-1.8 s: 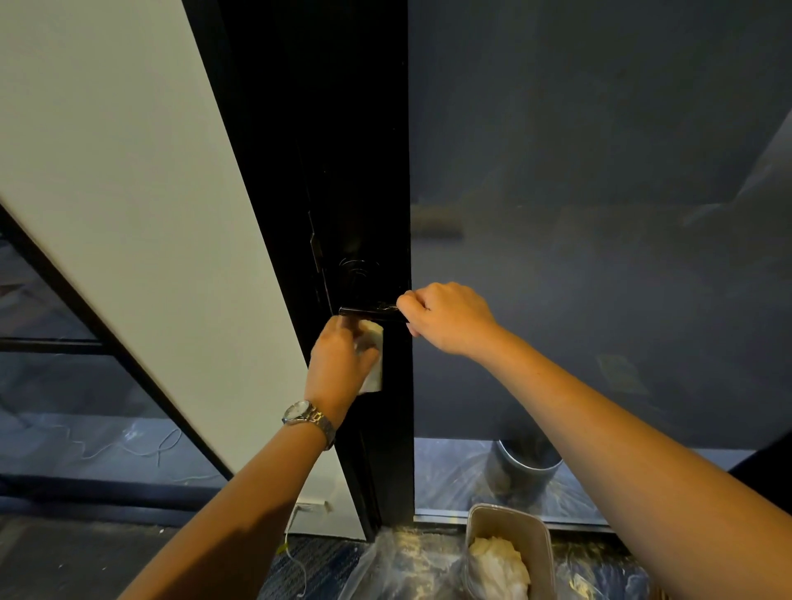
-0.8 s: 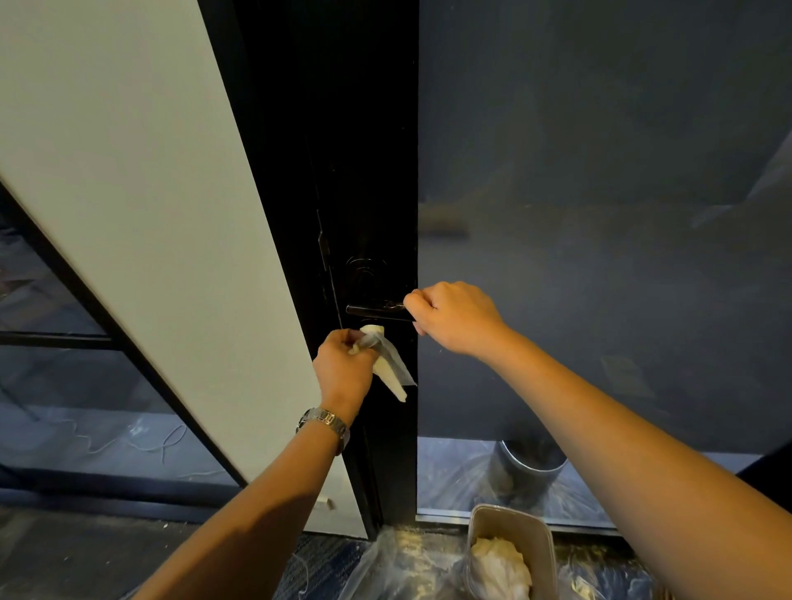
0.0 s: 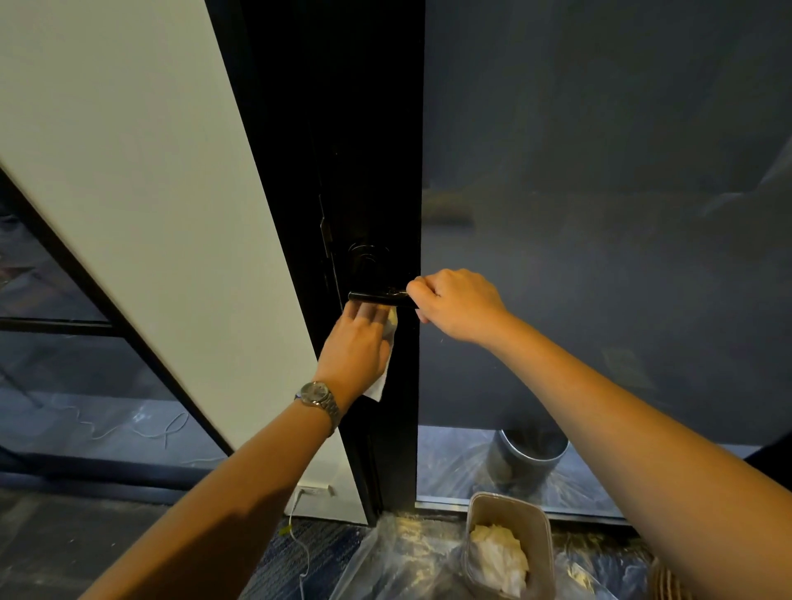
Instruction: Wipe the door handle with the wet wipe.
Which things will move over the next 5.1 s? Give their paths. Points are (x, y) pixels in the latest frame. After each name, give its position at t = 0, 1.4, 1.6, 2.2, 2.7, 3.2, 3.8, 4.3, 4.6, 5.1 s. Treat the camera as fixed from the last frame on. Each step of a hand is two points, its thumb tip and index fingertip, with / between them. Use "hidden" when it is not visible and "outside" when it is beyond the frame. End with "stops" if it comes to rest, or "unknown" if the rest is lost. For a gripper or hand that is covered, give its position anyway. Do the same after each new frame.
white wet wipe: (384, 356) (379, 330) (382, 341) (393, 342) (383, 344) (377, 351) (368, 346) (415, 342) (395, 350) (393, 371)
left hand: (386, 340)/(389, 314) (367, 317)/(370, 323) (361, 328)/(359, 323) (377, 313)/(375, 316) (371, 319)/(365, 318) (358, 334)/(361, 340) (354, 325)/(361, 338) (410, 342)/(415, 308) (379, 372)/(397, 337) (360, 351)/(360, 324)

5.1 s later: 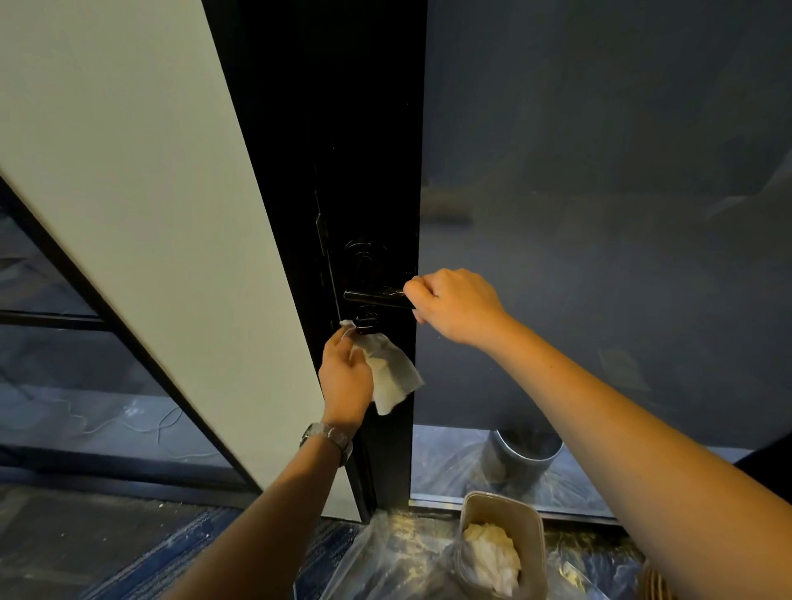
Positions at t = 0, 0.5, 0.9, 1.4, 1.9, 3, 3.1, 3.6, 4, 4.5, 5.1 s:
white wet wipe: (389, 371) (382, 375) (371, 366) (372, 369) (370, 365) (363, 380) (377, 380) (345, 342) (346, 336) (364, 326) (368, 348)
left hand: (355, 350)/(356, 323) (351, 344)/(360, 333) (349, 329)/(358, 313) (342, 324)/(350, 310) (342, 314)/(349, 301) (378, 318)/(397, 301) (380, 326)/(402, 306) (395, 309)/(400, 315) (389, 328)/(402, 325) (385, 291)/(379, 278) (336, 286)/(339, 269)

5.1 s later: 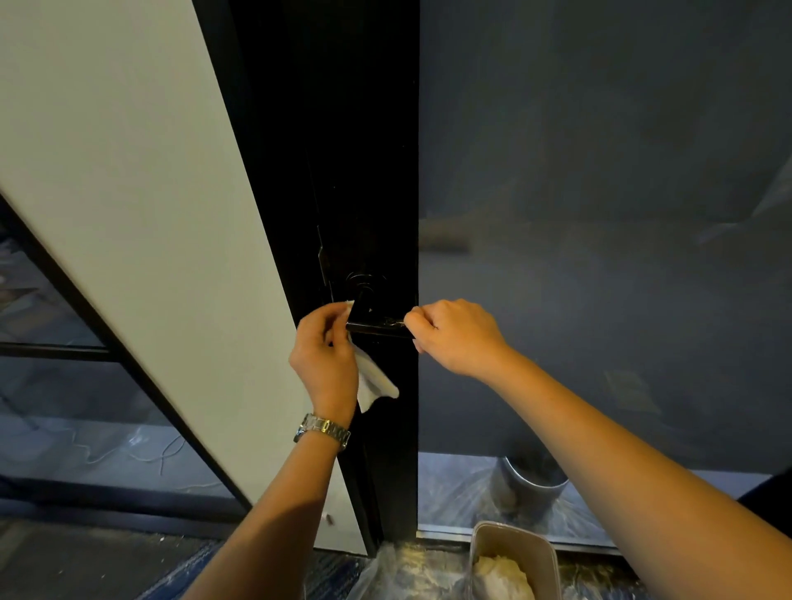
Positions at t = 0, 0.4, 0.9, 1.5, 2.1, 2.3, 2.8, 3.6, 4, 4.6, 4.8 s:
white wet wipe: (370, 377) (349, 325) (350, 340) (339, 356) (420, 268) (419, 293) (375, 269) (424, 332) (402, 336) (405, 330) (441, 359)
left hand: (338, 317)/(341, 300) (343, 268)/(353, 260) (354, 268)/(360, 262) (354, 273)/(373, 278) (416, 267)/(426, 264) (420, 284)/(427, 286) (363, 269)/(365, 261) (408, 317)/(427, 311) (398, 323)/(400, 310) (387, 299)/(388, 288) (366, 260)/(372, 223)
right hand: (412, 307)/(427, 343) (412, 306)/(426, 342) (412, 309)/(426, 343) (409, 306)/(424, 341) (409, 307)/(423, 342) (410, 310)/(423, 342) (420, 303)/(415, 343) (422, 294)/(404, 278) (407, 330)/(393, 304) (416, 325)/(416, 317) (450, 314)/(455, 330)

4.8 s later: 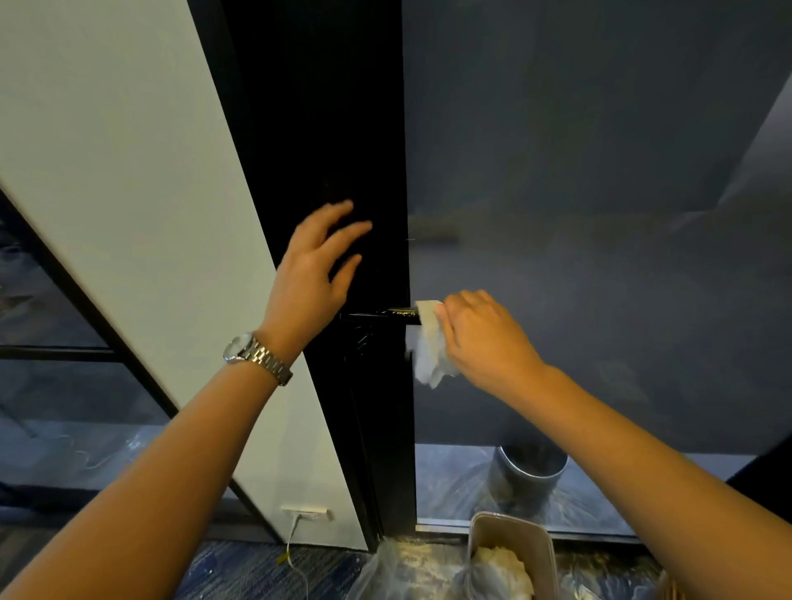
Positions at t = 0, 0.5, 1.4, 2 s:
white wet wipe: (431, 345) (399, 341) (531, 416) (564, 475)
left hand: (358, 253)/(363, 218) (374, 259)/(377, 198) (540, 341)/(559, 318) (552, 458)/(560, 456)
right hand: (438, 302)/(444, 317) (394, 291)/(413, 307) (534, 365)/(531, 383) (574, 484)/(575, 462)

